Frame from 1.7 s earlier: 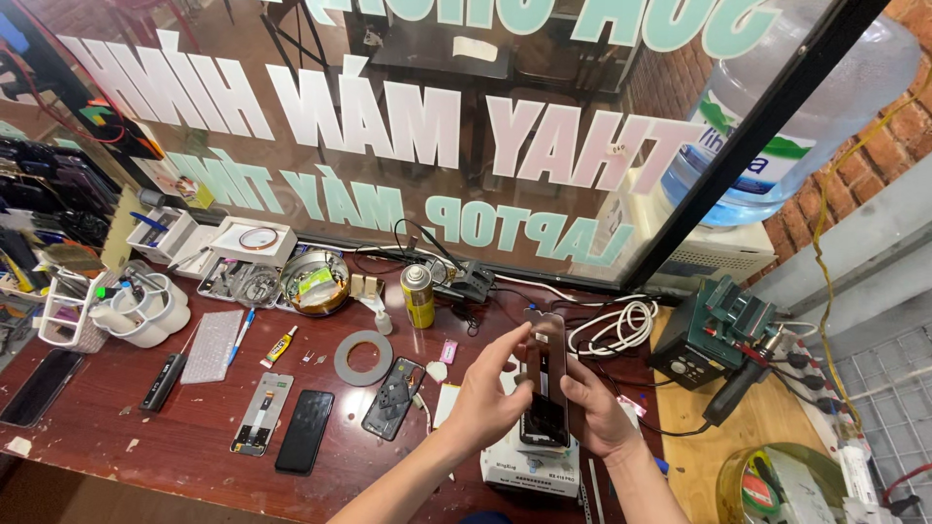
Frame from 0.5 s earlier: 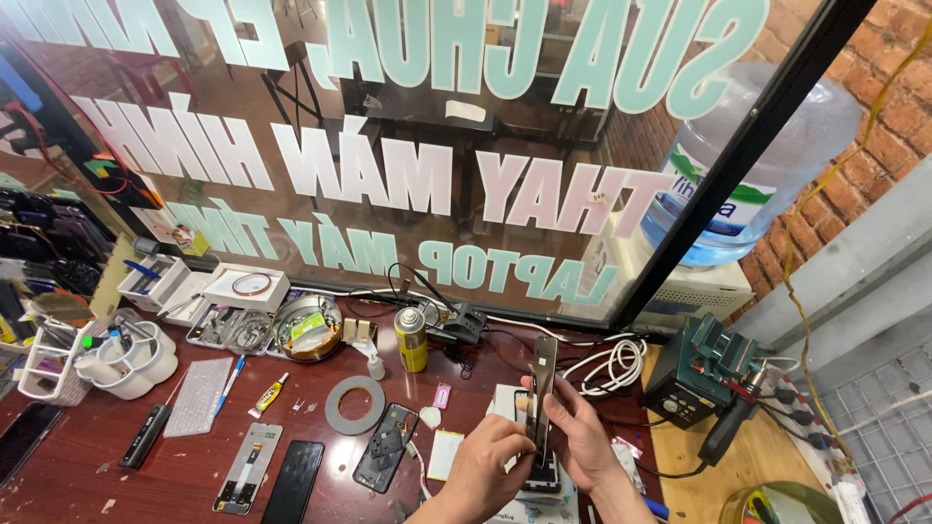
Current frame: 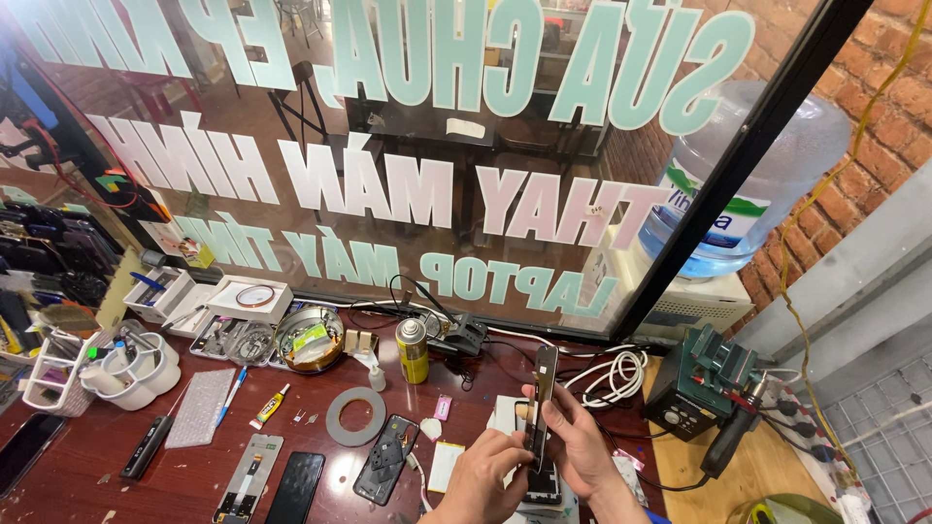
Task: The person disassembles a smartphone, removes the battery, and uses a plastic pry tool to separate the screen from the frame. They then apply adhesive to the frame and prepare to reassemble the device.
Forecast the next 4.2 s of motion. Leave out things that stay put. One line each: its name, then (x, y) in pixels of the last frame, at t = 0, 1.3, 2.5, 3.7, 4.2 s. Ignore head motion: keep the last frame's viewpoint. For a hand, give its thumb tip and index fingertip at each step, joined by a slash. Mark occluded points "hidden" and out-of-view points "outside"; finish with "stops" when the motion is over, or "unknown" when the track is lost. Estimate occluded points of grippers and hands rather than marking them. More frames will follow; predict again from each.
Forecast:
phone screen panel with flex cable: (543, 405) (606, 423) (586, 431) (594, 460) (608, 442)
black phone mid-frame: (536, 454) (536, 454) (546, 420) (542, 416) (534, 403)
left hand: (524, 474)/(527, 460) (503, 437)/(509, 437) (510, 436)/(516, 436) (504, 436)/(527, 451) (451, 391)/(499, 433)
right hand: (547, 398)/(534, 383) (625, 414)/(597, 403) (602, 419)/(575, 412) (619, 449)/(587, 435) (630, 432)/(605, 417)

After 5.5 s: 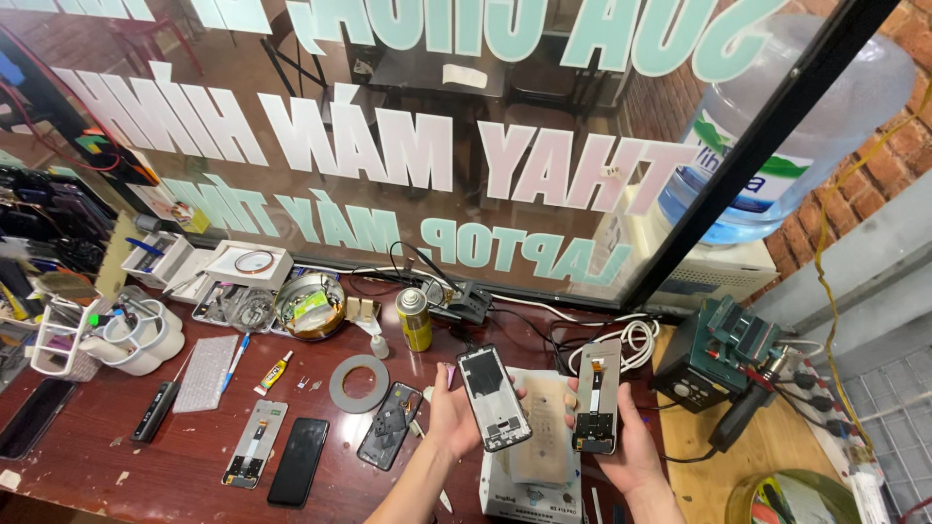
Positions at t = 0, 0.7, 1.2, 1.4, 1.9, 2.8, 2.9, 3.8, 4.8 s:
phone screen panel with flex cable: (597, 396) (588, 380) (582, 381) (578, 384) (577, 387) (574, 368) (579, 362) hidden (576, 396)
black phone mid-frame: (494, 397) (488, 396) (491, 396) (490, 398) (488, 394) (475, 403) (486, 422) (467, 375) (464, 385)
left hand: (436, 360)/(505, 367) (459, 363)/(508, 362) (464, 362)/(510, 359) (462, 362)/(510, 359) (460, 360)/(508, 358) (457, 384)/(493, 369) (464, 399)/(514, 384) (437, 357)/(479, 345) (426, 361)/(481, 343)
right hand: (627, 384)/(586, 374) (617, 366)/(573, 357) (607, 373)/(572, 364) (602, 371)/(566, 365) (599, 375)/(563, 371) (569, 379)/(567, 355) (572, 372)/(574, 349) unknown

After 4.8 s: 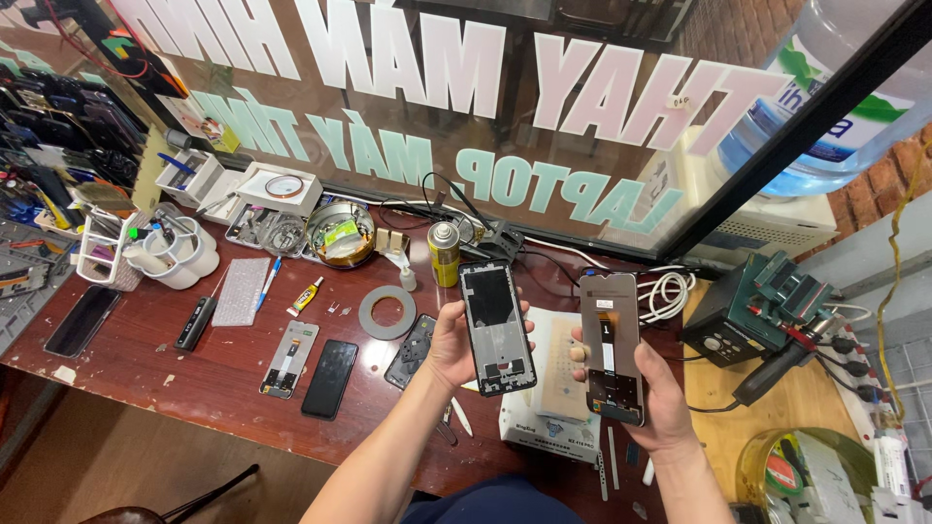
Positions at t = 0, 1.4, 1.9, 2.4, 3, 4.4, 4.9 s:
phone screen panel with flex cable: (612, 348) (575, 367) (577, 344) stops
black phone mid-frame: (497, 327) (507, 339) (512, 339) (521, 346) (518, 337) (508, 325) (509, 324)
left hand: (461, 301)/(516, 288) (481, 305)/(532, 311) (488, 310)/(536, 325) (500, 316)/(540, 333) (496, 307)/(539, 320) (483, 296)/(530, 307) (483, 294)/(532, 308)
right hand: (643, 342)/(597, 320) (590, 349)/(595, 342) (540, 367)/(527, 339) (548, 366)/(538, 348) (544, 360)/(535, 336) (530, 361)/(522, 338) (531, 361)/(521, 334)

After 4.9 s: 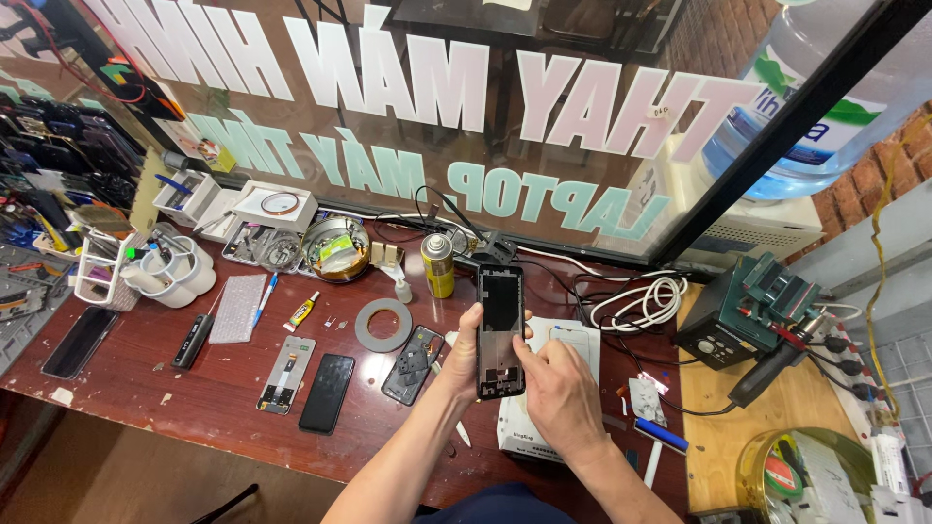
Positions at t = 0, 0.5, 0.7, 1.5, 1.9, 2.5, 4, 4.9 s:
black phone mid-frame: (501, 332) (496, 330) (491, 329) (493, 325) (499, 326) (497, 327) (424, 320) (421, 320)
left hand: (474, 303)/(523, 315) (470, 302)/(522, 314) (466, 300)/(517, 310) (465, 298)/(514, 308) (471, 296)/(516, 304) (473, 301)/(514, 306) (386, 291)/(450, 285) (385, 295)/(441, 285)
right hand: (524, 368)/(513, 341) (523, 364)/(513, 340) (516, 371)/(507, 350) (516, 373)/(506, 352) (524, 361)/(519, 347) (513, 355)/(516, 352) (484, 391)/(482, 382) (495, 295)/(493, 282)

